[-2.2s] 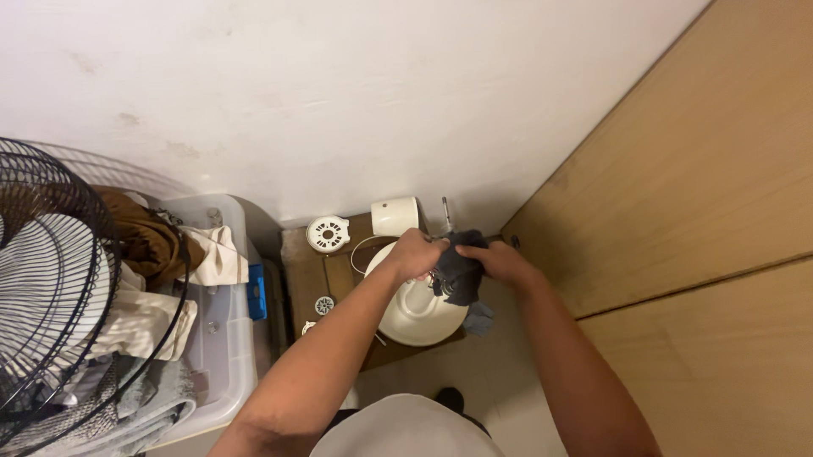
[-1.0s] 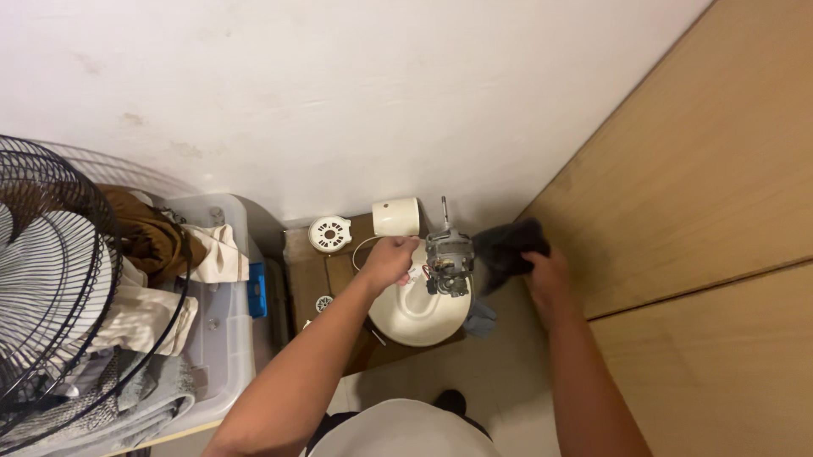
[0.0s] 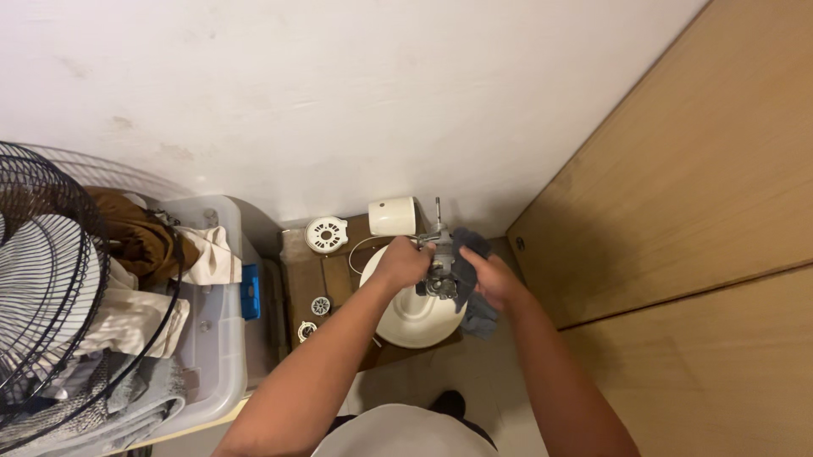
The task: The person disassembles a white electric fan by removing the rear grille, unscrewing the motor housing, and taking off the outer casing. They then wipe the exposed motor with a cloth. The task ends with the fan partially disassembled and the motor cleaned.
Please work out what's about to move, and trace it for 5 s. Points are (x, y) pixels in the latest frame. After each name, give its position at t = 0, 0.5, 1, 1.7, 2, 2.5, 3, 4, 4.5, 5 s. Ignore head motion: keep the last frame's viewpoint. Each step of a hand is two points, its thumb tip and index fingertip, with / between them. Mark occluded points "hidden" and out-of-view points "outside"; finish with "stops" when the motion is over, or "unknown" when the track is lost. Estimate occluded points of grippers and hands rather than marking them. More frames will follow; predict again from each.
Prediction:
dark gray cloth: (467, 261) (463, 263) (465, 257) (463, 254) (463, 255) (468, 233) (484, 237) (521, 327) (481, 330) (442, 333)
left hand: (433, 245)/(422, 260) (436, 247)/(421, 271) (437, 248)/(427, 268) (437, 245)/(424, 268) (438, 246)/(426, 267) (437, 244)/(424, 267) (435, 244)/(414, 260) (462, 371)/(454, 372) (445, 399)/(440, 406) (460, 347)/(451, 349)
right hand: (465, 251)/(455, 254) (456, 250)/(451, 261) (459, 250)/(476, 267) (452, 247)/(457, 257) (454, 249)/(466, 272) (463, 231)/(467, 245) (492, 225)/(493, 237) (524, 313)/(528, 318) (459, 310)/(463, 311) (461, 342)/(464, 354)

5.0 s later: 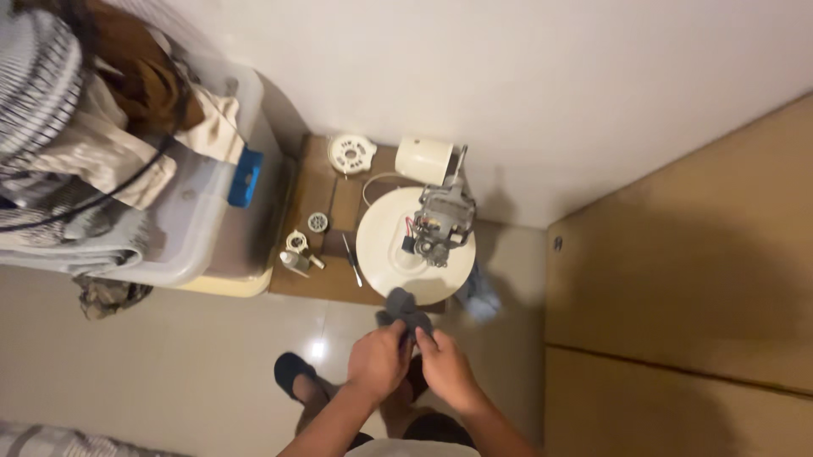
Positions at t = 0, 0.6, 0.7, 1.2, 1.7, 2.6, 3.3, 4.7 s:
dark gray cloth: (404, 314) (393, 349) (379, 340) (404, 335) (438, 242) (437, 245) (436, 237) (484, 239)
left hand: (412, 338)/(403, 335) (357, 323)/(361, 324) (331, 302)/(331, 300) (319, 300)/(320, 297) (380, 297)/(375, 293) (406, 230)/(404, 195) (415, 235)/(400, 189) (390, 249)/(398, 199)
right hand: (420, 331)/(420, 343) (403, 354)/(409, 348) (405, 349)/(410, 341) (458, 318)/(480, 310) (439, 248)/(465, 225) (451, 225)/(449, 226) (450, 207)/(458, 233) (518, 231)/(490, 223)

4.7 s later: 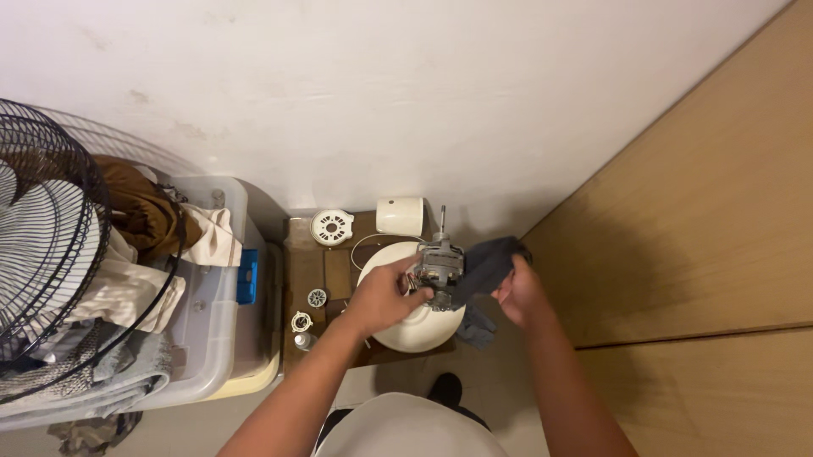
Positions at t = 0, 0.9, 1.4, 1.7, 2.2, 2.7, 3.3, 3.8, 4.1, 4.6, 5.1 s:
dark gray cloth: (486, 267) (464, 272) (460, 271) (460, 267) (471, 272) (467, 265) (442, 243) (434, 241) (448, 228) (425, 232) (443, 226)
left hand: (427, 297)/(419, 255) (434, 304)/(431, 302) (438, 287)/(419, 253) (434, 284)/(414, 251) (451, 281)/(425, 249) (451, 286)/(421, 254) (451, 284)/(418, 259) (457, 287)/(424, 258) (475, 278)/(411, 257) (481, 274)/(417, 258) (481, 274)/(418, 255)
right hand: (512, 252)/(487, 252) (468, 268)/(465, 257) (463, 260)/(454, 257) (466, 257)/(457, 256) (469, 252)/(461, 252) (459, 240)/(449, 244) (448, 239)/(435, 240) (437, 236)/(431, 241) (446, 225)/(435, 228) (435, 225)/(424, 225) (451, 220)/(438, 229)

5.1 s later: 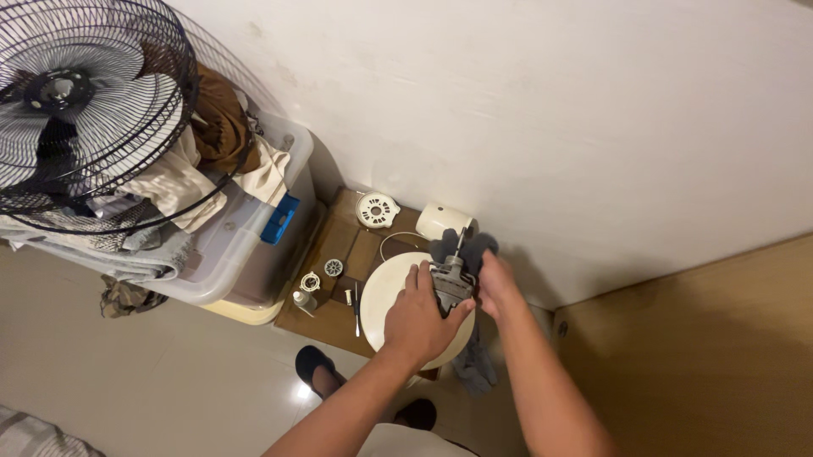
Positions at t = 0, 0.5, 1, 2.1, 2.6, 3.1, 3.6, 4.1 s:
dark gray cloth: (467, 249) (490, 252) (422, 259) (400, 219) (401, 275) stops
left hand: (471, 307)/(421, 262) (472, 306)/(419, 261) (471, 307)/(419, 263) (393, 221)/(393, 215) (396, 265)/(406, 275) (413, 286)/(406, 287) stops
right hand: (477, 246)/(462, 250) (499, 246)/(488, 238) (458, 241)/(449, 234) (413, 211)/(413, 193) (443, 288)/(444, 285) (440, 293)/(447, 286) (436, 289)/(442, 288) (438, 291)/(440, 291)

